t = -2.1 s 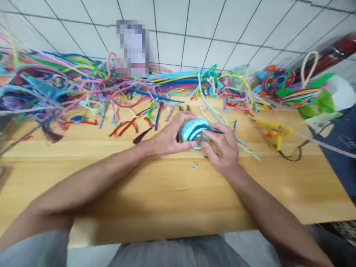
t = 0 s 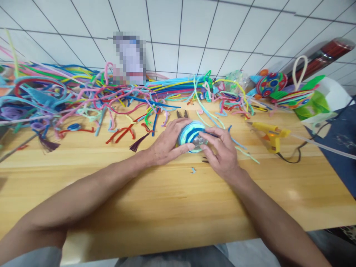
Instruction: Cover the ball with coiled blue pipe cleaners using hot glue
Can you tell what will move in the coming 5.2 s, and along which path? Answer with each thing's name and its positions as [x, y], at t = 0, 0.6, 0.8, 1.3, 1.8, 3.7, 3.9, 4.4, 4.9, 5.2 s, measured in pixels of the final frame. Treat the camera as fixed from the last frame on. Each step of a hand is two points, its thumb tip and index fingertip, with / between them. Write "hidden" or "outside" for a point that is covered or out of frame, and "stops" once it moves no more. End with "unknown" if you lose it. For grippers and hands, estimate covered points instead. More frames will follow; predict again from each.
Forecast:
ball wrapped in blue pipe cleaners: [192, 136] [190, 138] [190, 138] [191, 137] [191, 138] [192, 135] [192, 133] stops
yellow hot glue gun: [271, 134] [271, 134] [271, 134] [271, 134] hidden hidden [266, 127] [225, 152] [219, 155] [220, 155]
dark blue pipe cleaner: [198, 131] [195, 134] [195, 133] [196, 134] [204, 132] [199, 125] [200, 123] stops
left hand: [192, 147]/[195, 124] [190, 144]/[194, 125] [190, 144]/[193, 125] [193, 143]/[195, 125] [192, 143]/[194, 126] [189, 142]/[193, 120] [189, 140]/[192, 117] stops
right hand: [202, 145]/[197, 133] [201, 148]/[196, 135] [201, 148]/[196, 135] [201, 147]/[194, 137] [264, 134]/[255, 151] unknown

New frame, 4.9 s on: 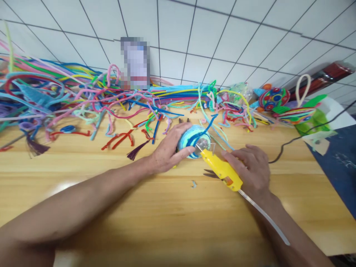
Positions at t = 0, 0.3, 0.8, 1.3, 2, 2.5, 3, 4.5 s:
right hand: [225, 172]/[219, 152] [223, 170]/[221, 151] [224, 172]/[220, 152] [224, 168]/[221, 154] [224, 167]/[221, 153] [225, 167]/[220, 155] [226, 168]/[221, 157] [227, 168]/[221, 159]

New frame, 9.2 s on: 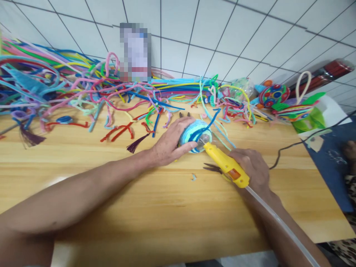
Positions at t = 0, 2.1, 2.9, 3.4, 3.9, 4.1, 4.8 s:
yellow hot glue gun: [227, 165] [281, 143] stops
dark blue pipe cleaner: [204, 129] [205, 129] [205, 132] [201, 133] [200, 135] stops

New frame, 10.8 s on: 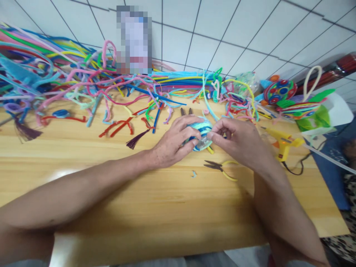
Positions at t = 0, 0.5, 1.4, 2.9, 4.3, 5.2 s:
left hand: [197, 142]/[200, 141] [197, 142]/[202, 137] [197, 146]/[205, 116] [200, 140]/[205, 117] [200, 140]/[204, 121] [187, 129]/[188, 132]
right hand: [209, 134]/[213, 138] [207, 133]/[213, 137] [207, 133]/[210, 123] [208, 133]/[211, 122] [210, 139]/[213, 140] [210, 136]/[214, 137]

